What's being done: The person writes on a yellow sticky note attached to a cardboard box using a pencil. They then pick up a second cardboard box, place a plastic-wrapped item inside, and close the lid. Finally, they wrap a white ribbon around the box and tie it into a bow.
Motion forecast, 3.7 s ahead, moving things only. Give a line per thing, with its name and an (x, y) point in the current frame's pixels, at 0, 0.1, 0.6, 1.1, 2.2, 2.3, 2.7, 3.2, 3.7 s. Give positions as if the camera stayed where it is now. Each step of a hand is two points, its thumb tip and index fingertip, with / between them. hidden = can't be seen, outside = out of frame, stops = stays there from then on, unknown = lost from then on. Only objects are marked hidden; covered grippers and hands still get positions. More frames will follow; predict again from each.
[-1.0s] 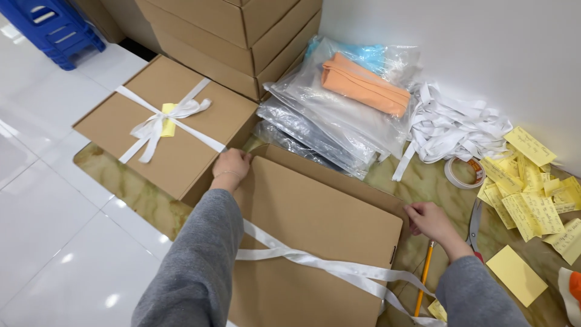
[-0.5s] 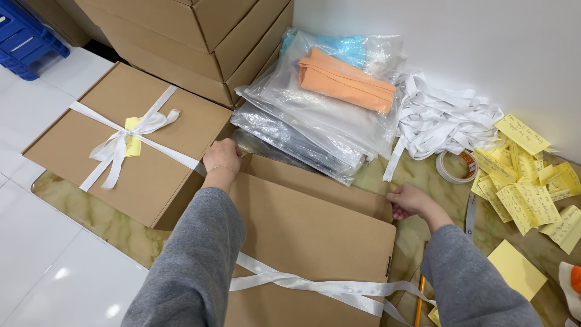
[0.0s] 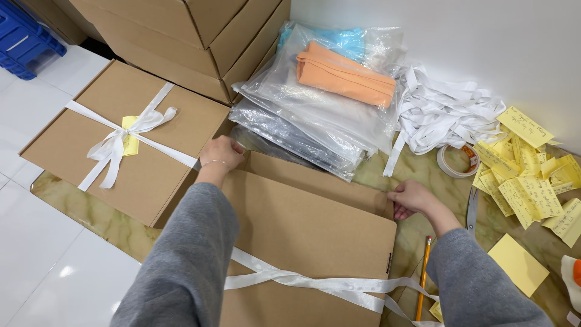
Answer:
brown cardboard box: (302, 253) (302, 250) (298, 263) (278, 279) (287, 276) (288, 269) (289, 263) (288, 260) (292, 253)
white ribbon: (289, 278) (289, 278) (289, 278) (275, 277) (285, 281) (288, 274) (289, 265) (287, 262) (291, 256)
left hand: (239, 159)/(241, 153) (242, 157)/(241, 152) (249, 164)/(243, 165) (261, 279)/(236, 265) outside outside outside outside outside
right hand: (386, 197)/(391, 202) (386, 195)/(390, 197) (389, 199)/(385, 215) (340, 286)/(341, 262) (335, 185)/(320, 180) (334, 181)/(324, 181) (307, 167)/(310, 172) (299, 160)/(300, 166) (301, 176)/(301, 179)

